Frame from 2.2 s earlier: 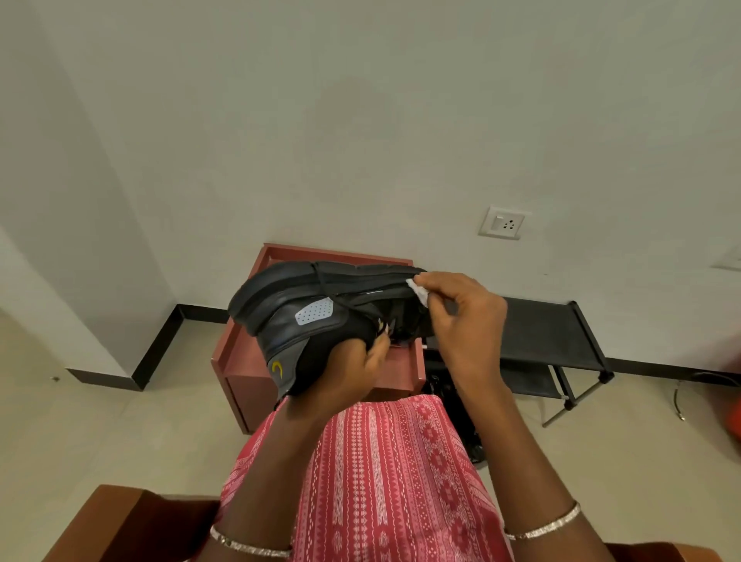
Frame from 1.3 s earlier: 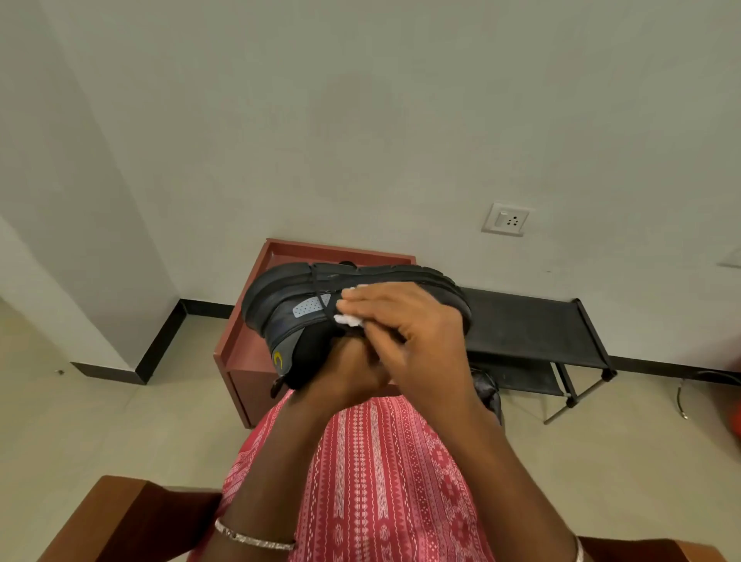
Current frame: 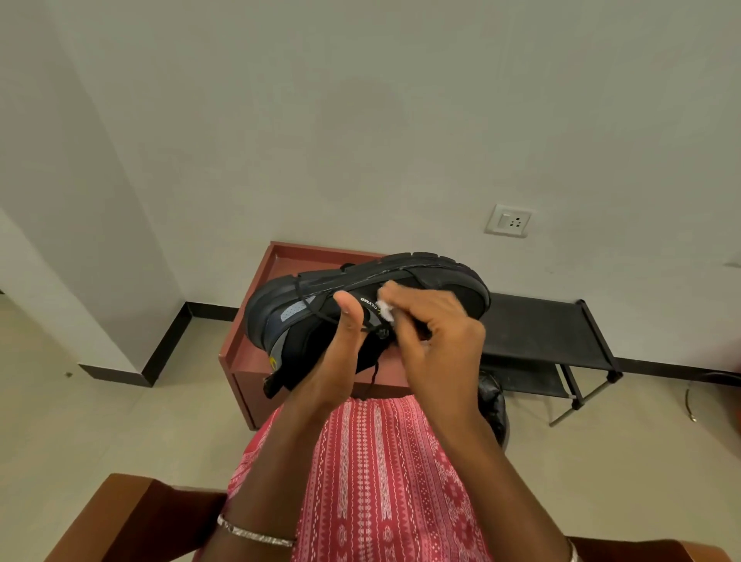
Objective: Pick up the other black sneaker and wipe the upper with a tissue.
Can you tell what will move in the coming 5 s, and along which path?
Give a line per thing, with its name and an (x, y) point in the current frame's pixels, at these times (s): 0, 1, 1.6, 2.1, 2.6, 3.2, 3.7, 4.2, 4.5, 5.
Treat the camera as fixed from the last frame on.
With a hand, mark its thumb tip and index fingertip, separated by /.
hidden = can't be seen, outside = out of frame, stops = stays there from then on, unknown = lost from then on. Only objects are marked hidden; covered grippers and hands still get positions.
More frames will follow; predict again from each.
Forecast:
black sneaker: (361, 292) (342, 288) (363, 293) (359, 278) (362, 283) (368, 290) (382, 289) (396, 279) (398, 241) (375, 220)
white tissue: (386, 309) (368, 302) (386, 293) (365, 311) (363, 321) (394, 295) (466, 292) (430, 294) (438, 262) (424, 231)
left hand: (357, 291)/(407, 287) (366, 296)/(412, 292) (350, 281)/(409, 274) (364, 289)/(419, 296) (343, 288)/(412, 323) (311, 269)/(402, 287) (309, 248)/(384, 265) (373, 303)/(410, 272) (399, 311)/(412, 258) (400, 282)/(387, 256)
right hand: (401, 309)/(392, 287) (375, 292)/(366, 279) (403, 287)/(388, 273) (374, 299)/(355, 288) (386, 319)/(363, 301) (411, 296)/(397, 277) (481, 295)/(475, 273) (442, 298)/(440, 288) (451, 260)/(450, 254) (441, 230)/(434, 221)

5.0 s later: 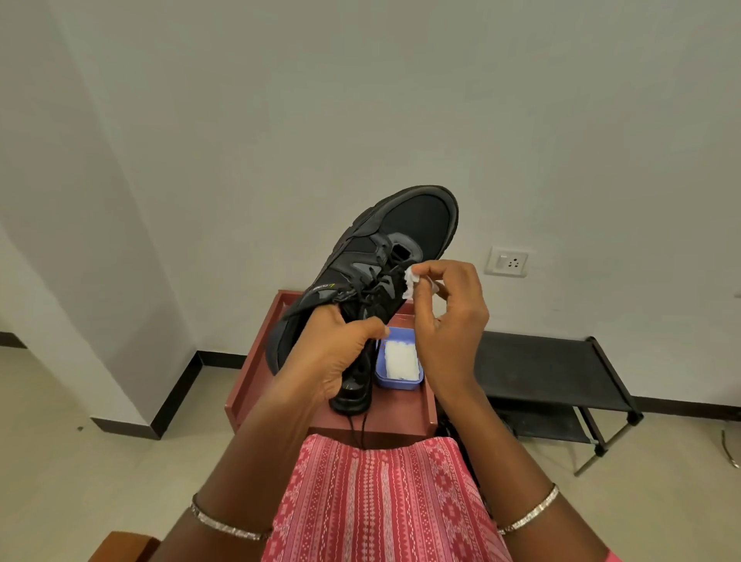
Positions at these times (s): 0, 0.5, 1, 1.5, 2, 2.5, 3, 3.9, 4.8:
black sneaker: (366, 273) (381, 274) (386, 296) (371, 293) (360, 304) (365, 311) (364, 308) (353, 331) (369, 329)
white tissue: (411, 282) (368, 359) (374, 334) (379, 339) (381, 336) (391, 329) (385, 335) (375, 377) (397, 344)
left hand: (391, 331)/(379, 305) (377, 273)/(391, 293) (361, 294)/(411, 304) (379, 305)/(401, 304) (381, 331)/(386, 325) (387, 331)/(395, 324) (383, 319)/(398, 323) (341, 314)/(380, 329) (354, 316)/(383, 325)
right hand: (427, 280)/(420, 273) (382, 354)/(374, 341) (389, 333)/(379, 320) (394, 336)/(381, 324) (394, 332)/(380, 325) (402, 329)/(390, 316) (400, 338)/(387, 324) (389, 378)/(379, 365) (398, 338)/(395, 338)

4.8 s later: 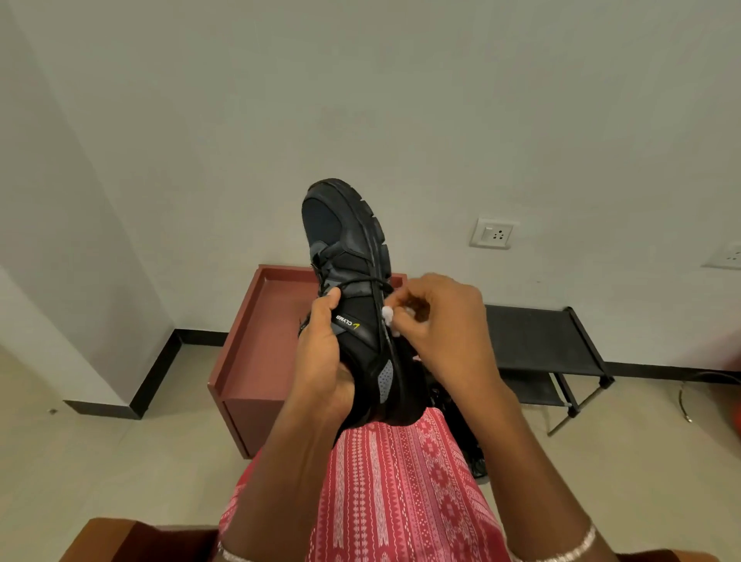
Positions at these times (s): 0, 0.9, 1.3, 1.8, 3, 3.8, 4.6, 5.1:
black sneaker: (359, 301) (334, 289) (323, 303) (313, 309) (286, 319) (297, 307) (301, 308) (305, 317)
white tissue: (389, 316) (338, 326) (346, 366) (349, 386) (320, 373) (355, 335) (359, 322) (383, 366)
left hand: (343, 288)/(372, 298) (335, 288)/(382, 295) (306, 284)/(371, 299) (311, 289)/(356, 300) (296, 291)/(328, 306) (334, 299)/(364, 316) (340, 298)/(361, 300) (307, 288)/(350, 308)
right hand: (389, 310)/(386, 310) (348, 314)/(338, 311) (362, 355)/(347, 352) (361, 373)/(347, 373) (349, 400)/(324, 362) (368, 333)/(352, 330) (375, 321)/(356, 310) (401, 371)/(397, 350)

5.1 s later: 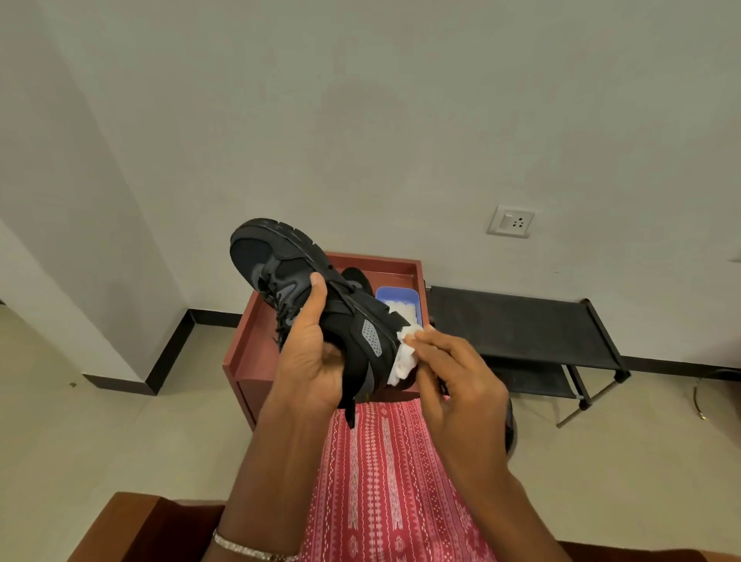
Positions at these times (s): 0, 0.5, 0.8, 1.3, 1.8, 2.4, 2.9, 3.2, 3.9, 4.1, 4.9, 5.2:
black sneaker: (326, 301) (329, 302) (319, 297) (327, 313) (319, 308) (317, 306) (309, 303) (315, 300) (313, 298) (313, 300) (337, 314) (318, 307)
white tissue: (404, 353) (345, 349) (359, 322) (377, 329) (341, 322) (350, 334) (378, 313) (371, 296) (381, 293) (392, 313) (410, 325) (388, 295)
left hand: (330, 272)/(373, 294) (310, 277)/(377, 304) (298, 277)/(382, 307) (340, 276)/(364, 286) (302, 270)/(361, 289) (285, 275)/(329, 297) (291, 257)/(320, 274) (348, 262)/(390, 282) (353, 274)/(382, 298) (335, 272)/(366, 302) (346, 276)/(366, 295) (335, 270)/(364, 286)
right hand: (423, 359)/(419, 338) (366, 348)/(353, 333) (379, 319)/(366, 309) (389, 338)/(381, 319) (376, 345)/(355, 322) (370, 358)/(355, 331) (399, 330)/(381, 311) (389, 298)/(368, 281) (403, 292)/(382, 278) (417, 319)/(401, 306) (416, 352)/(420, 326) (421, 316)/(399, 286)

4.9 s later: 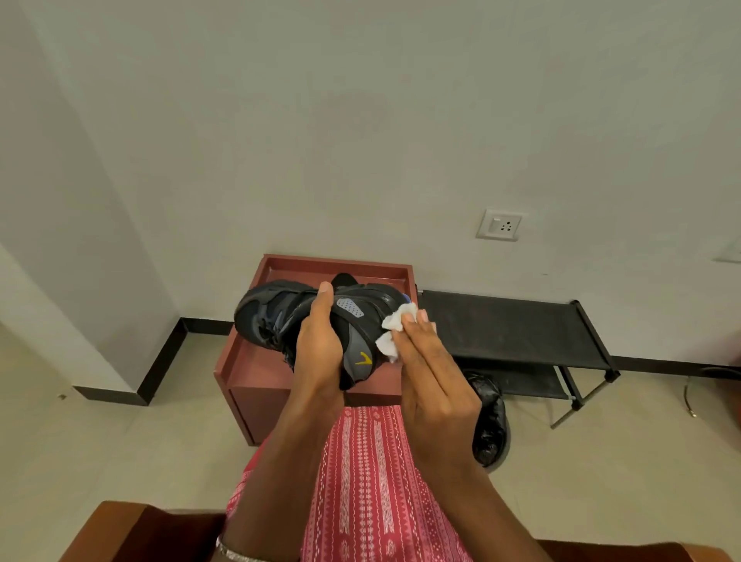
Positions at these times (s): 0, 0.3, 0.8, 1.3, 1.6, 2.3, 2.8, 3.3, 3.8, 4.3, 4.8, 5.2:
black sneaker: (324, 319) (305, 312) (321, 317) (317, 315) (309, 317) (327, 308) (325, 310) (316, 297) (310, 307) (324, 306) (337, 308) (348, 291)
white tissue: (396, 328) (374, 299) (373, 300) (335, 302) (327, 305) (335, 323) (345, 297) (358, 304) (352, 301) (371, 300) (376, 271) (401, 275)
left hand: (332, 281)/(354, 299) (321, 275)/(351, 290) (316, 275)/(352, 290) (296, 275)/(370, 293) (276, 272)/(344, 313) (272, 265)/(324, 285) (284, 257)/(357, 283) (263, 235)/(301, 265) (263, 239)/(317, 274) (262, 236)/(317, 274) (285, 232)/(341, 276) (313, 230)/(366, 252)
right hand: (402, 354)/(405, 328) (406, 319)/(385, 289) (398, 319)/(376, 283) (357, 344)/(339, 312) (351, 345)/(326, 305) (348, 364)/(350, 327) (374, 310)/(353, 284) (391, 302)/(368, 279) (365, 317)/(359, 296) (404, 307)/(389, 287) (405, 278)/(389, 263) (415, 291)/(414, 276)

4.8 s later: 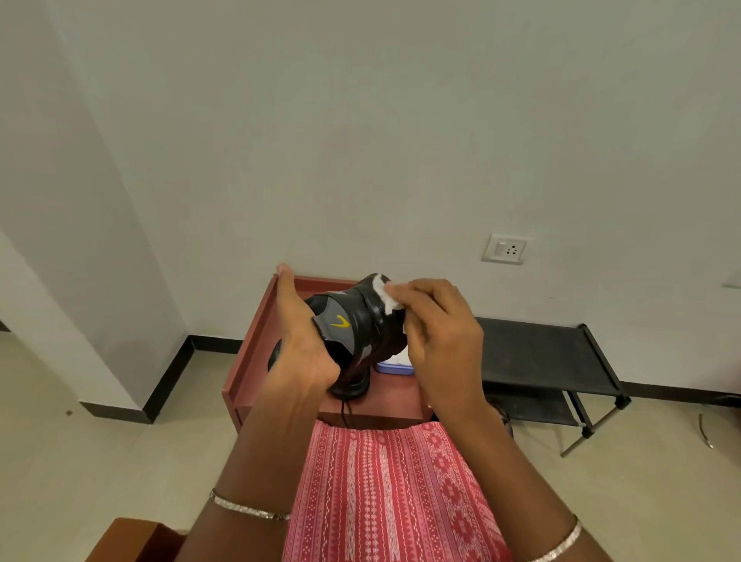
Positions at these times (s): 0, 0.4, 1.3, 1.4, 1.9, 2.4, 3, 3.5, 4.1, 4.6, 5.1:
black sneaker: (347, 329) (358, 313) (351, 272) (352, 270) (361, 285) (375, 283) (373, 290) (373, 295) (370, 299) (375, 303) (387, 308)
white tissue: (386, 294) (410, 298) (347, 238) (348, 247) (365, 257) (366, 273) (383, 305) (385, 252) (406, 280) (420, 299) (420, 255)
left hand: (300, 256)/(351, 298) (326, 255)/(376, 276) (308, 196)/(380, 238) (300, 195)/(350, 252) (310, 207)/(365, 259) (317, 211)/(389, 244) (321, 221)/(385, 245) (324, 209)/(401, 232) (344, 208)/(413, 251) (344, 210)/(404, 251) (360, 218)/(421, 239)
right hand: (414, 302)/(398, 287) (424, 314)/(422, 299) (364, 238)/(353, 227) (367, 263)/(356, 245) (388, 281)/(372, 265) (389, 289)/(376, 281) (400, 319)/(390, 308) (407, 255)/(388, 240) (431, 287)/(416, 274) (443, 317)/(436, 290) (450, 253)/(432, 234)

